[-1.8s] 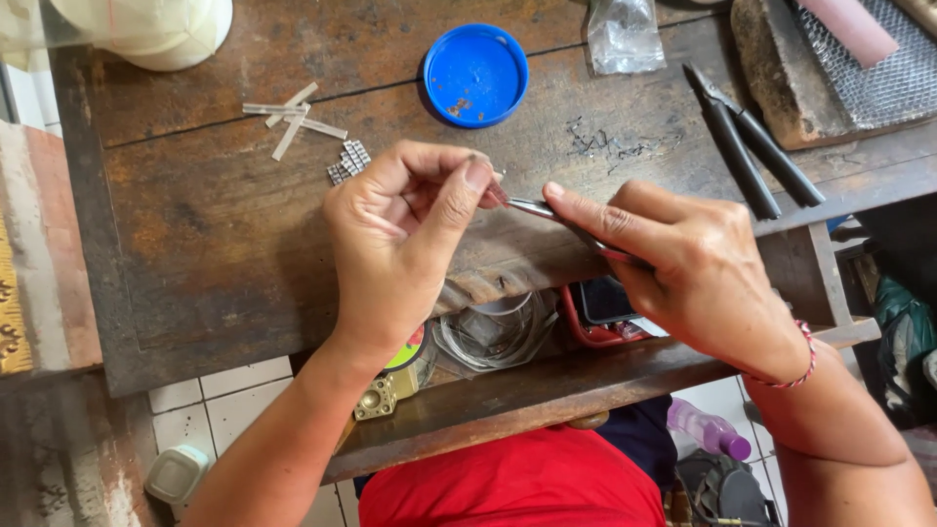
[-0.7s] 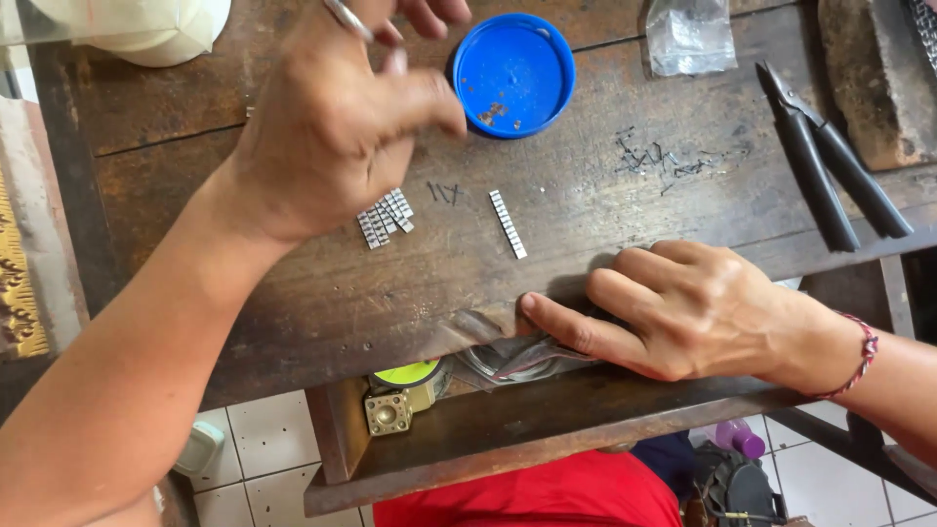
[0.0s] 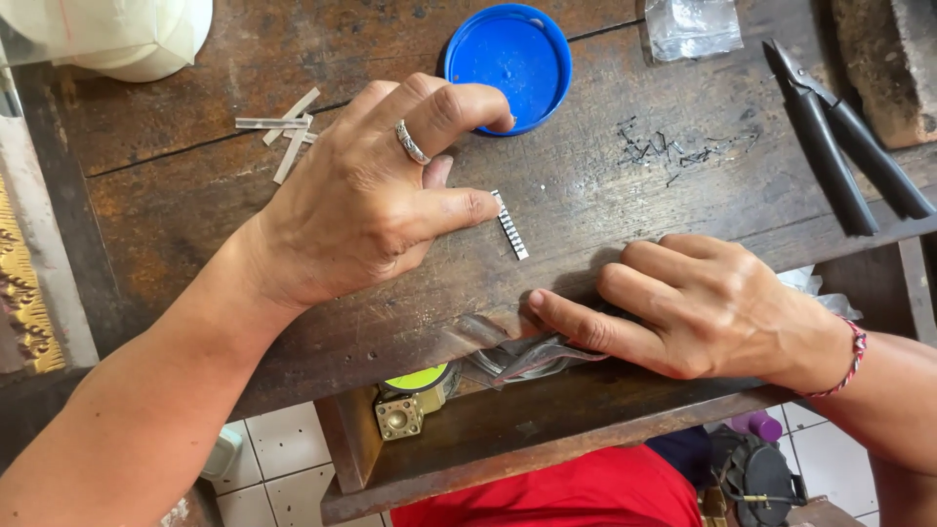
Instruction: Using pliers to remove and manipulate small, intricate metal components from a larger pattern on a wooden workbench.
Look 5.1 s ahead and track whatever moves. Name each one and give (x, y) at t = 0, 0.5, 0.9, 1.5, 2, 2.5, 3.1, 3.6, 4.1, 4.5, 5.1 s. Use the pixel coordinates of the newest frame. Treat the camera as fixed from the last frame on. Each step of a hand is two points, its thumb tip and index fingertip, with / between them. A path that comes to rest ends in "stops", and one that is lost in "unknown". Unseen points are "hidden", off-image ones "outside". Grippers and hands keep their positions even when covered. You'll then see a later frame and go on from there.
segmented silver metal strip: (509, 225) (509, 225) (509, 225) (509, 225) (509, 225) (509, 225) (509, 225) (509, 225) (510, 223) (490, 191) (404, 196)
left hand: (433, 149)/(489, 200) (439, 151)/(498, 198) (491, 176)/(497, 211) (514, 196)/(493, 221) (526, 214)/(504, 231) (463, 139)/(510, 171) (345, 66)/(398, 42) (503, 243)/(451, 181) (544, 263)/(474, 191) (517, 236)/(467, 157) (439, 189)/(363, 88)

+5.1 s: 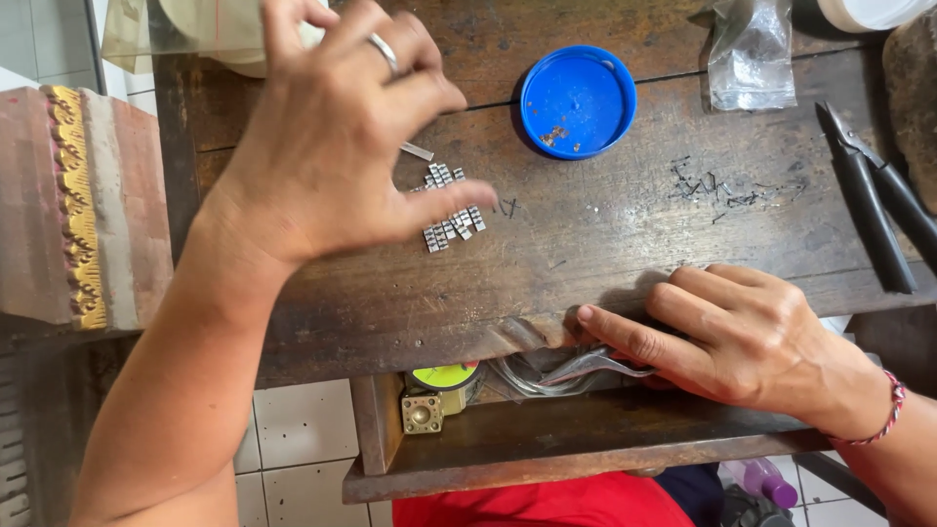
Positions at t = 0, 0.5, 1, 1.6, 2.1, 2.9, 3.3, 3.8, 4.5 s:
needle-nose pliers: (615, 365) (617, 364) (616, 364) (618, 366) (616, 362) (618, 365) (622, 366) (621, 366) (684, 251)
blue plastic lid: (577, 102) (577, 102) (577, 102) (577, 102) (577, 102) (577, 102) (588, 99) (594, 111) (585, 126)
left hand: (501, 204)/(448, 108) (469, 128)/(442, 88) (456, 89)/(436, 86) (419, 37)/(401, 60) (375, 13)/(378, 17) (553, 191)/(588, 9) (560, 176)/(626, 24) (568, 191)/(629, 30) (559, 102)/(582, 18)
right hand: (623, 339)/(583, 307) (620, 339)/(583, 307) (624, 336)/(581, 304) (620, 345)/(580, 305) (623, 346)/(583, 304) (620, 342)/(585, 309) (621, 342)/(584, 309) (622, 340)/(586, 308) (698, 247)/(657, 197)

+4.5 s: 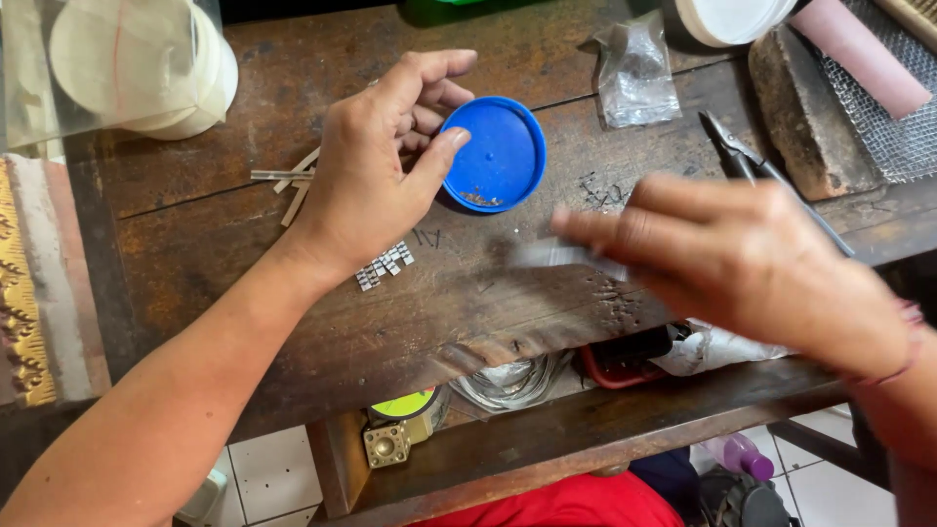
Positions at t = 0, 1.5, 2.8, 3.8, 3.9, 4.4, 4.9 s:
needle-nose pliers: (593, 259) (578, 193) (669, 187) (579, 230) (581, 224) (592, 235) (587, 240)
blue plastic lid: (490, 154) (484, 150) (462, 135) stops
left hand: (464, 134)/(469, 59) (459, 133)/(458, 57) (596, 449)/(584, 461) (575, 442)/(561, 442) (571, 440)/(561, 440) stops
right hand: (607, 254)/(561, 213) (601, 196)/(543, 163) (674, 177)/(626, 168) (573, 230)/(530, 212) (579, 221)/(536, 209) (591, 237)/(546, 219) (585, 242)/(538, 224)

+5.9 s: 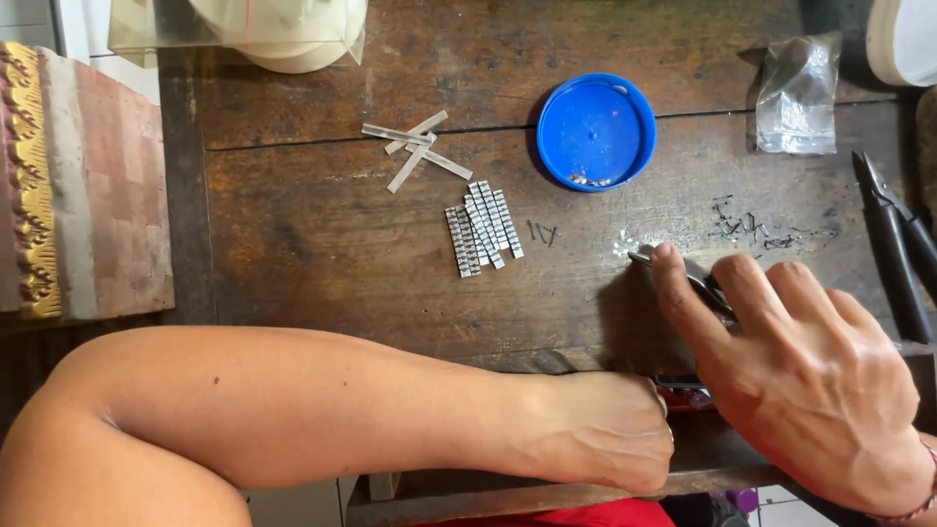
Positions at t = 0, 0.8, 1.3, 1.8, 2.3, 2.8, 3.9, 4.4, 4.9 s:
needle-nose pliers: (706, 288) (750, 266) (724, 288) (722, 278) (714, 285) (715, 286) (709, 292) (705, 301) (701, 291)
left hand: (626, 445)/(608, 461) (556, 222)/(576, 200) (590, 312)/(613, 263) (588, 306)/(605, 267) (592, 311)/(599, 265) (589, 317)/(608, 267) (591, 314)/(599, 274) (588, 281)/(597, 250) (578, 277)/(594, 243)
right hand: (733, 296)/(669, 251) (740, 260)/(686, 245) (697, 273)/(676, 266) (696, 263)/(672, 255) (699, 274)/(663, 262) (701, 276)/(662, 260) (699, 285)/(656, 267) (677, 291)/(658, 271) (680, 284)/(653, 266)

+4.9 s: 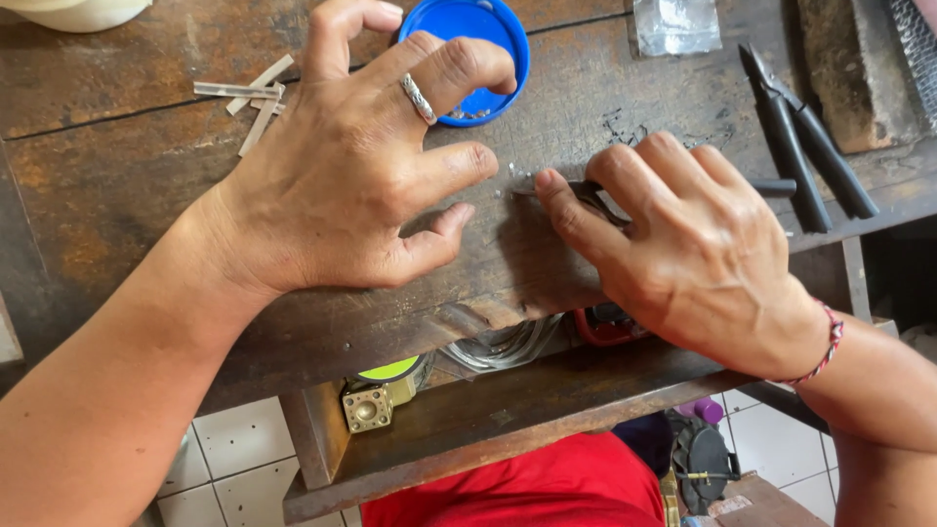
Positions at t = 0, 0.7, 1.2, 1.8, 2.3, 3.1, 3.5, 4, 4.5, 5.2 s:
needle-nose pliers: (597, 199) (601, 192) (591, 190) (593, 208) (594, 211) (592, 190) (593, 192) (588, 178) (582, 156) (601, 163)
left hand: (469, 207)/(476, 164) (443, 168)/(459, 141) (434, 163)/(457, 140) (424, 148)/(439, 124) (420, 144)/(443, 121) (465, 234)/(455, 201) (468, 230)/(470, 194) (468, 222)/(460, 184) (445, 195)/(454, 167) (451, 196)/(456, 181)
right hand: (576, 196)/(545, 181) (610, 184)/(541, 173) (587, 179)/(530, 177) (582, 204)/(535, 185) (579, 211)/(539, 184) (581, 187)/(530, 173) (584, 186)/(528, 175) (586, 176)/(521, 166) (548, 154)/(513, 161) (592, 153)/(529, 148)

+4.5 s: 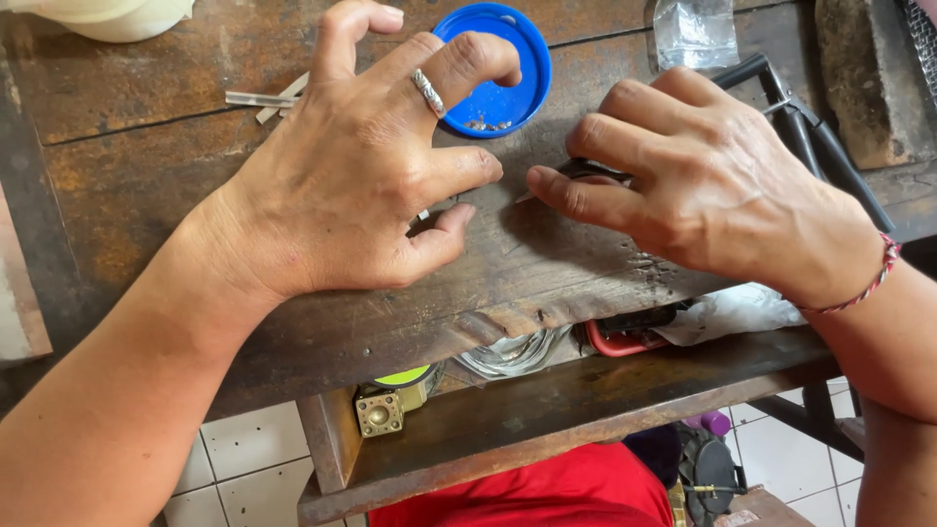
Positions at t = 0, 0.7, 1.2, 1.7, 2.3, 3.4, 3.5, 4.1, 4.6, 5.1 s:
needle-nose pliers: (603, 173) (623, 181) (605, 194) (609, 202) (601, 205) (679, 164) (674, 172) (641, 185) (638, 186) (623, 202)
left hand: (469, 208)/(478, 182) (475, 210)/(480, 195) (496, 249)/(476, 225) (498, 238)/(476, 216) (500, 238)/(485, 216) (493, 229)/(521, 195) (492, 230)/(524, 189) (506, 246)/(541, 184) (487, 209)/(506, 155) (483, 203)/(495, 164)
right hand: (570, 170)/(535, 176) (615, 171)/(552, 164) (572, 184)/(546, 183) (572, 194)/(546, 190) (570, 194)/(545, 187) (648, 148)/(607, 148) (625, 161)/(605, 162) (602, 177)/(581, 164) (600, 180)/(579, 166) (592, 194)/(573, 175)

